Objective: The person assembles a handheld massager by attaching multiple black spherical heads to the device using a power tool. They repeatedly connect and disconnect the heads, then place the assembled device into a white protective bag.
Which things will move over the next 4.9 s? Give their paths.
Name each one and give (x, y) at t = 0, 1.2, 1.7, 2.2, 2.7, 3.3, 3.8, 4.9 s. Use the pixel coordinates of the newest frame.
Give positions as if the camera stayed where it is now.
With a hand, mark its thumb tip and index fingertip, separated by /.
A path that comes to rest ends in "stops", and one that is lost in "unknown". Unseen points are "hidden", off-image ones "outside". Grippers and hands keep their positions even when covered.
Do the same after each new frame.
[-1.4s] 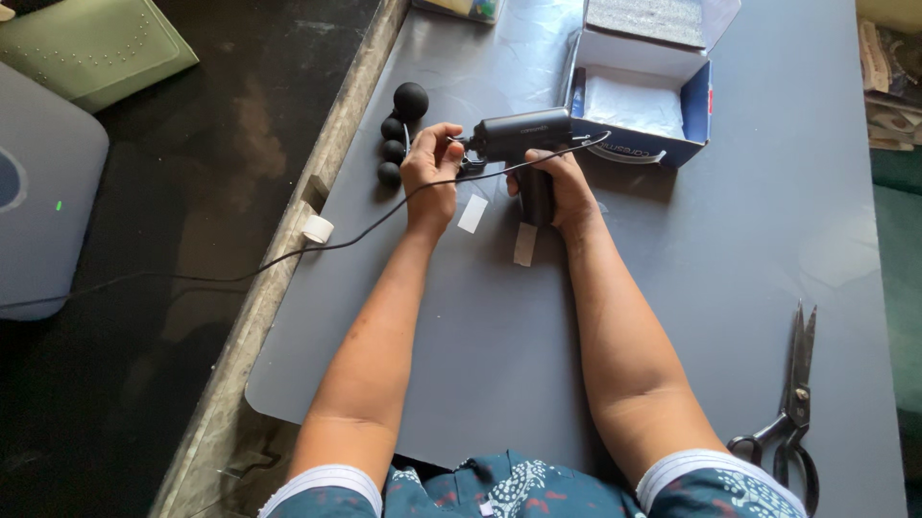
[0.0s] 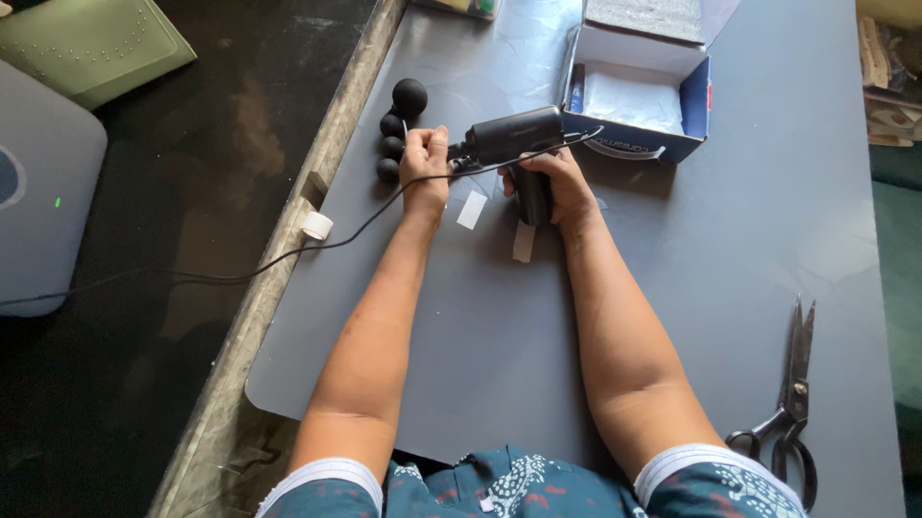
black charging cable: (259, 270) (261, 251) (257, 270) (259, 250) (257, 272) (259, 271) (261, 252) (258, 260)
left hand: (445, 124)/(445, 134) (469, 142)/(462, 122) (450, 129)/(460, 141) (466, 143)/(453, 121) (448, 123)/(447, 134) (455, 127)/(447, 128) (452, 129)/(448, 128) (448, 128)/(450, 142)
right hand: (524, 157)/(514, 146) (533, 141)/(517, 133) (523, 149)/(507, 142) (535, 138)/(517, 139) (528, 145)/(514, 134) stops

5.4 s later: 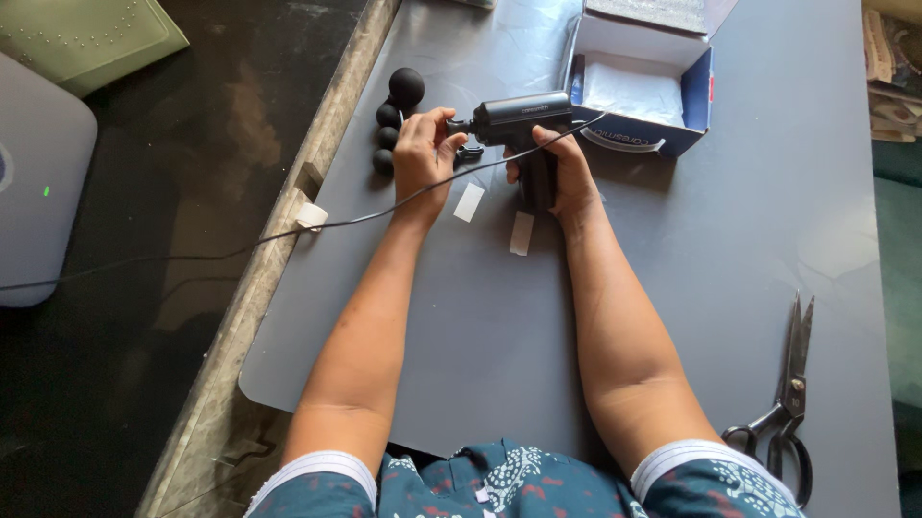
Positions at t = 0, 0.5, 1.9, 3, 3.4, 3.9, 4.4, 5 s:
three-ball massage head: (388, 137) (388, 137) (388, 137) (391, 128) (412, 122) (415, 126) (424, 139) (418, 133)
black charging cable: (255, 243) (255, 261) (256, 265) (250, 284) (253, 289) (254, 289) (249, 267) (245, 257)
small black bullet massage head: (457, 127) (448, 147) (444, 132) (445, 124) (445, 124) (445, 124) (445, 124) hidden
left hand: (465, 132)/(451, 112) (431, 115)/(444, 154) (448, 135)/(449, 114) (410, 130)/(377, 118) (433, 142)/(409, 115) (407, 130)/(392, 106) (440, 153)/(408, 106) (424, 125)/(413, 102)
right hand: (539, 127)/(516, 128) (526, 142)/(509, 134) (531, 140)/(512, 124) (512, 154)/(535, 75) (498, 154)/(531, 73) (499, 144)/(519, 84) (525, 132)/(520, 110) (533, 129)/(498, 125)

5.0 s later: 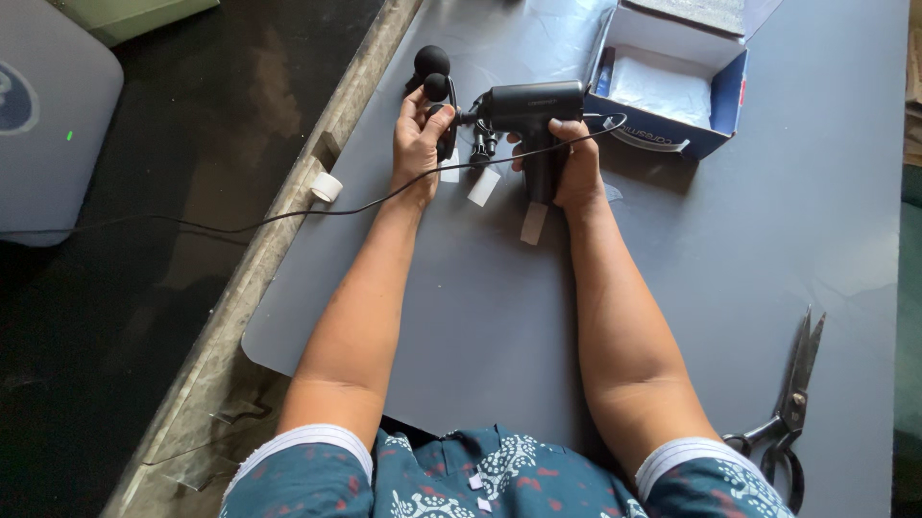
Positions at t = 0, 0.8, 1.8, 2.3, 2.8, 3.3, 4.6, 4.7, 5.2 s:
black massage gun: (536, 115) (534, 119) (535, 119) (537, 118) (541, 117) (539, 114) (517, 126) stops
three-ball massage head: (441, 115) (453, 121) (459, 120) (457, 105) (462, 118) (460, 106) (449, 93) (443, 99) (432, 108)
black charging cable: (259, 224) (266, 219) (266, 225) (261, 243) (263, 217) (260, 236) (264, 256) stops
left hand: (448, 108)/(438, 84) (476, 131)/(453, 95) (470, 146)/(443, 66) (413, 85)/(456, 120) (458, 150)/(448, 62) (418, 90)/(448, 97) (392, 85)/(429, 79) (389, 87)/(430, 82) (412, 111)/(424, 97)
right hand: (557, 121)/(522, 114) (550, 118)/(517, 120) (550, 115)/(520, 113) (556, 130)/(533, 94) (571, 110)/(526, 107) (567, 125)/(531, 108) (511, 157)/(517, 86) (508, 165)/(511, 95) (517, 155)/(512, 90)

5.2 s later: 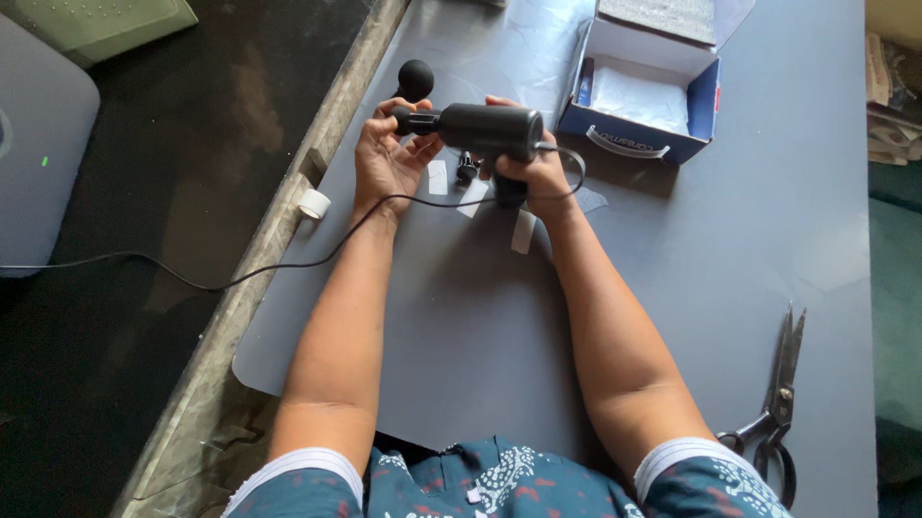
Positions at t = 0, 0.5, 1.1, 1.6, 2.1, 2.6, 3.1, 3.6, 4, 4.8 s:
black massage gun: (496, 134) (507, 126) (499, 126) (494, 122) (491, 127) (514, 95) (485, 107) (486, 109) (496, 113) (501, 116)
three-ball massage head: (411, 121) (428, 116) (417, 124) (416, 113) (414, 116) (504, 33) (505, 57) (493, 59) (467, 65) (457, 86)
black charging cable: (249, 275) (245, 264) (246, 261) (245, 262) (245, 264) (244, 309) (244, 310) (241, 310) (240, 305) (230, 304)
left hand: (391, 123)/(402, 109) (388, 111)/(414, 101) (432, 139)/(425, 96) (403, 104)/(420, 91) (396, 106)/(416, 96) (500, 155)/(489, 127) (473, 146)/(471, 131) (483, 145)/(469, 135) (393, 114)/(410, 141) (429, 127)/(421, 147)
right hand: (497, 164)/(489, 100) (527, 139)/(498, 120) (527, 125)/(496, 119) (500, 133)/(491, 93) (479, 149)/(485, 96) (474, 135)/(547, 64) (477, 149)/(500, 72) (480, 144)/(499, 70) (491, 145)/(509, 68) (528, 117)/(512, 79)

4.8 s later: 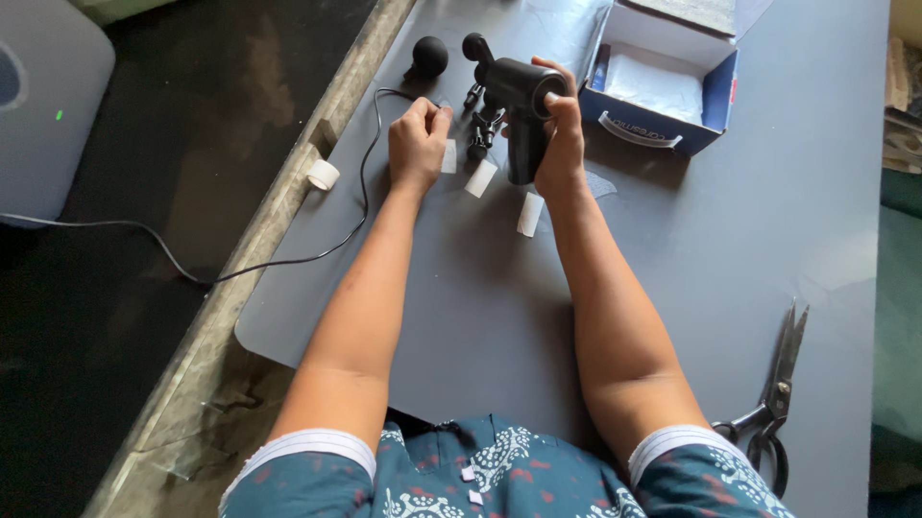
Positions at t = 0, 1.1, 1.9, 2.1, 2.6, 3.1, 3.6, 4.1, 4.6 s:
black massage gun: (523, 98) (523, 87) (460, 140) (455, 150) (456, 122) (457, 128) (478, 129) (481, 149) (476, 164)
three-ball massage head: (480, 63) (459, 62) (403, 152) (408, 168) (412, 104) (414, 115) (421, 165) (410, 204) (412, 231)
black charging cable: (239, 272) (232, 277) (220, 262) stops
single-ball massage head: (429, 55) (429, 55) (429, 55) (418, 52) (396, 40) (409, 50) (409, 50) hidden hidden
left hand: (447, 105)/(437, 126) (440, 89)/(430, 108) (464, 100)/(447, 97) (464, 101)/(446, 95) (467, 122)/(450, 68) (470, 144)/(463, 79) (459, 99)/(449, 81) (454, 107)/(447, 85) (450, 105)/(446, 90)
right hand: (551, 100)/(537, 59) (554, 85)/(521, 40) (445, 188)/(456, 110) (454, 204)/(457, 123) (435, 161)/(455, 91) (440, 164)/(455, 95) (470, 156)/(470, 122) (493, 139)/(480, 155) (491, 163)/(473, 175)

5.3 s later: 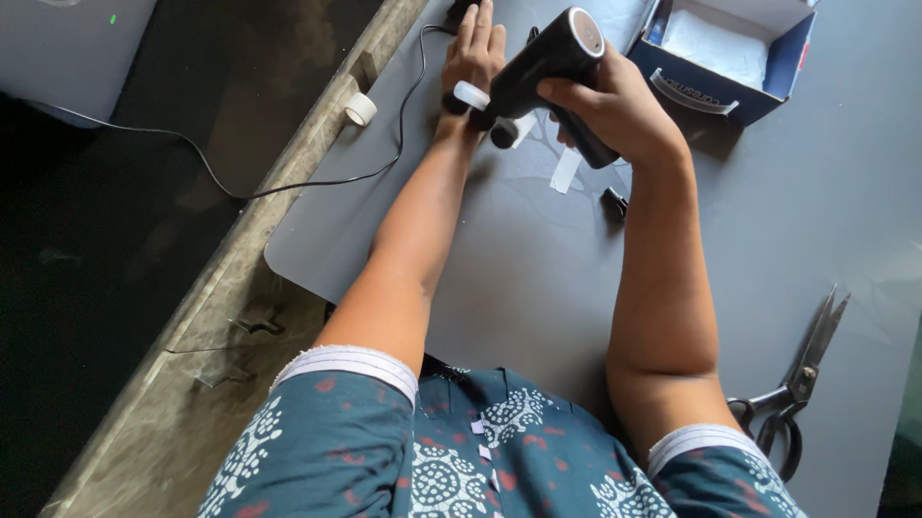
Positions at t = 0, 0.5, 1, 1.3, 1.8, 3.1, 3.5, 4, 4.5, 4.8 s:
black massage gun: (549, 72) (521, 102) (456, 66) (445, 47) (426, 106) (512, 79) (545, 73) (564, 75) (511, 115) (518, 107)
three-ball massage head: (480, 115) (455, 155) (435, 122) (452, 122) (405, 180) (458, 57) (483, 31) (478, 22) (427, 88) (440, 65)
left hand: (500, 43)/(496, 28) (531, 61)/(538, 28) (527, 67)/(519, 16) (541, 59)/(518, 11) (474, 165)/(476, 129) (508, 58)/outside (519, 71)/(511, 1) (484, 33)/outside (371, 14)/outside outside
right hand: (545, 92)/(554, 66) (516, 151)/(524, 79) (473, 125)/(473, 35) (438, 110)/(462, 15) (435, 178)/(467, 76) (492, 105)/(535, 58) (520, 95)/(570, 63) (544, 100)/(569, 75) (494, 146)/(522, 103) (494, 133)/(533, 92)

